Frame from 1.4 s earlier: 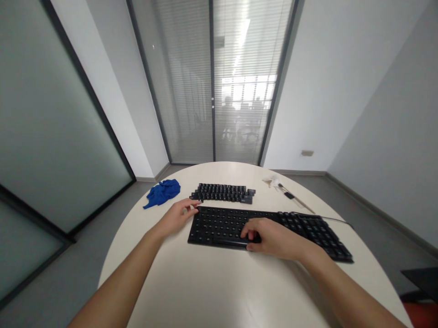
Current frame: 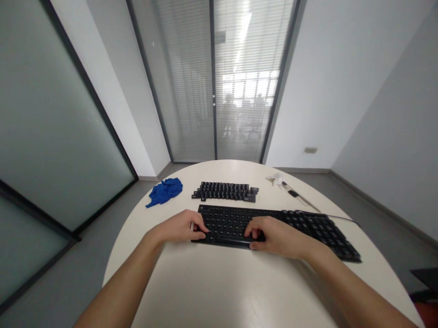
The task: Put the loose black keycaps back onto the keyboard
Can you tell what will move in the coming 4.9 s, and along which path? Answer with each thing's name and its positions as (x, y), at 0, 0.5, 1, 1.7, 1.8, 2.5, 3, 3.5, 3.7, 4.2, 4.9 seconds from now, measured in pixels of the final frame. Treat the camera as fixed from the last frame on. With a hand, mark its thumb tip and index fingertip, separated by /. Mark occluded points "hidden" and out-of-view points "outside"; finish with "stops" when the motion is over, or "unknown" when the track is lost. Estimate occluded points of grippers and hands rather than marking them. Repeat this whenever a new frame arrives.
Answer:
black keycap with logo: (203, 200) (203, 200) (203, 200) (203, 200) (203, 198) (197, 203) (207, 215) (211, 227) (212, 230) stops
left hand: (205, 237)/(209, 236) (204, 240)/(207, 237) (200, 236)/(205, 239) (198, 203)/(206, 198) (198, 204)/(207, 199) (196, 204)/(201, 203) (207, 218)/(211, 212) (210, 233)/(216, 223) (210, 235)/(216, 228) (211, 235)/(215, 231) (212, 238)/(212, 236)
right hand: (253, 246)/(247, 239) (253, 246)/(247, 239) (253, 246)/(247, 238) (254, 248)/(248, 241) (255, 250)/(248, 244) (255, 250)/(249, 244) (251, 243)/(246, 238) (247, 240)/(247, 238) (247, 240)/(247, 237) (247, 239)/(246, 238) (229, 238)/(230, 235)

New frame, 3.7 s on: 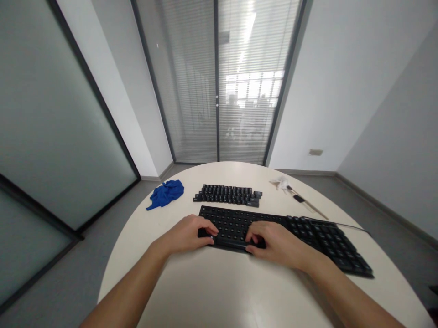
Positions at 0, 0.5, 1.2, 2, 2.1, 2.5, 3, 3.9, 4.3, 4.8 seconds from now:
wide black keycap: (197, 200) (197, 200) (197, 200) (196, 198) (196, 199) (194, 203) (199, 217) (199, 226) stops
left hand: (212, 241)/(217, 234) (212, 242)/(216, 237) (213, 244)/(213, 242) (194, 204)/(198, 197) (195, 204)/(199, 198) (193, 206)/(197, 204) (200, 218)/(204, 217) (203, 228)/(205, 229) (204, 228)/(202, 232) (201, 227)/(202, 210)
right hand: (250, 248)/(250, 245) (251, 247)/(250, 245) (232, 245)/(232, 242) (234, 246)/(223, 239) stops

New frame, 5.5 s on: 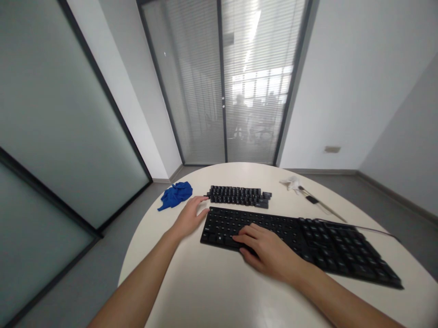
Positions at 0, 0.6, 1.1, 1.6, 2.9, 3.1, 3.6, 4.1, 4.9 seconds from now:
black keycap: (212, 200) (212, 199) (208, 200) (218, 226) (219, 230) stops
left hand: (207, 209)/(209, 200) (210, 203)/(215, 197) (209, 204)/(211, 201) (217, 228)/(221, 228) (219, 234)/(223, 234) (218, 233)/(222, 233) (223, 230)/(219, 236) (221, 232)/(220, 234) (212, 203)/(217, 200)

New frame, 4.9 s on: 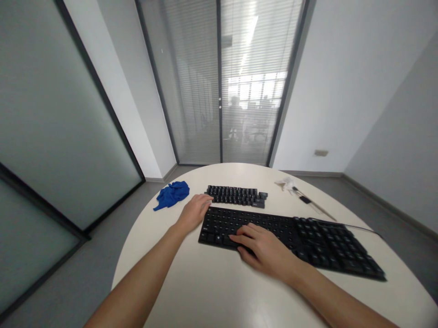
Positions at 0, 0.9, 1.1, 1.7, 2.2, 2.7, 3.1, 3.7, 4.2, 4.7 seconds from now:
black keycap: (212, 200) (213, 200) (208, 204) (224, 222) (227, 232) (226, 230) stops
left hand: (209, 203)/(214, 199) (212, 204)/(215, 208) (209, 203)/(210, 208) (224, 227)/(228, 217) (227, 236)/(228, 235) (224, 230)/(227, 230) (223, 231)/(226, 231) (222, 233)/(223, 236) (221, 239)/(220, 243) (218, 233)/(218, 229)
right hand: (241, 247)/(229, 241) (243, 249)/(231, 240) (244, 249)/(232, 241) (245, 237)/(238, 235) (239, 247)/(230, 234) (238, 251)/(227, 235) (238, 251)/(228, 234) (238, 251)/(225, 232) (237, 251)/(225, 237) (234, 249)/(226, 232)

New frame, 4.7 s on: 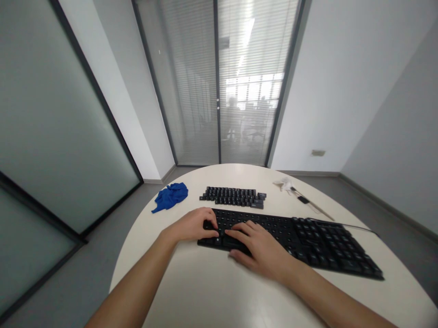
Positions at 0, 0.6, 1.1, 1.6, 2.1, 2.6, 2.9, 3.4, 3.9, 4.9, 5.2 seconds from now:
black keycap: (217, 202) (217, 202) (215, 202) (225, 227) (224, 236) (225, 237) (224, 235) (226, 236) hidden hidden hidden
left hand: (217, 235)/(217, 231) (212, 224)/(210, 231) (211, 222)/(212, 220) (211, 221)/(215, 220) (211, 219)/(215, 220) (213, 225)/(218, 219) (220, 233)/(224, 222) (225, 240)/(225, 220) (222, 241)/(226, 219) (218, 242)/(222, 219) (217, 242)/(221, 220)
right hand: (233, 252)/(225, 234) (220, 203)/(220, 202) (216, 200)/(215, 203) (229, 232)/(224, 229) (228, 238)/(227, 240) (229, 238)/(226, 240) (230, 235)/(225, 232) (229, 239)/(227, 231) (228, 222)/(226, 222) (221, 209)/(218, 209) (227, 207)/(224, 205)

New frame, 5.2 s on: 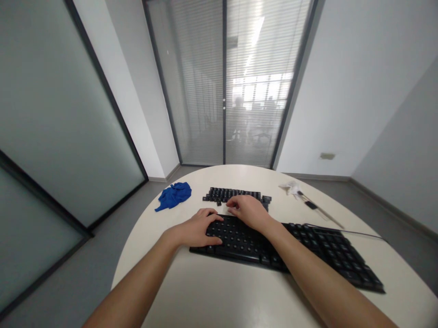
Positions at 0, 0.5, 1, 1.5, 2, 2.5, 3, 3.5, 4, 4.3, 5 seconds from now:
black keycap: (220, 204) (221, 203) (221, 203) (221, 208) (223, 211) (222, 218) (225, 227) (224, 235) (224, 238) (226, 236) (230, 240)
left hand: (219, 245)/(224, 222) (220, 220)/(222, 207) (220, 223)/(220, 204) (220, 222)/(220, 202) (219, 222)/(224, 208) (221, 221)/(221, 223) (220, 232)/(222, 224) (219, 231)/(222, 225) (219, 231)/(222, 224) (220, 231)/(223, 221) (226, 243)/(223, 224)
right hand: (230, 209)/(227, 206) (229, 211)/(222, 206) (228, 211)/(220, 205) (226, 212)/(221, 207) (226, 213)/(222, 211) (230, 221)/(220, 219) (234, 233)/(224, 227) (232, 244)/(224, 237) (230, 247)/(224, 240) (232, 238)/(227, 238) (235, 242)/(235, 242)

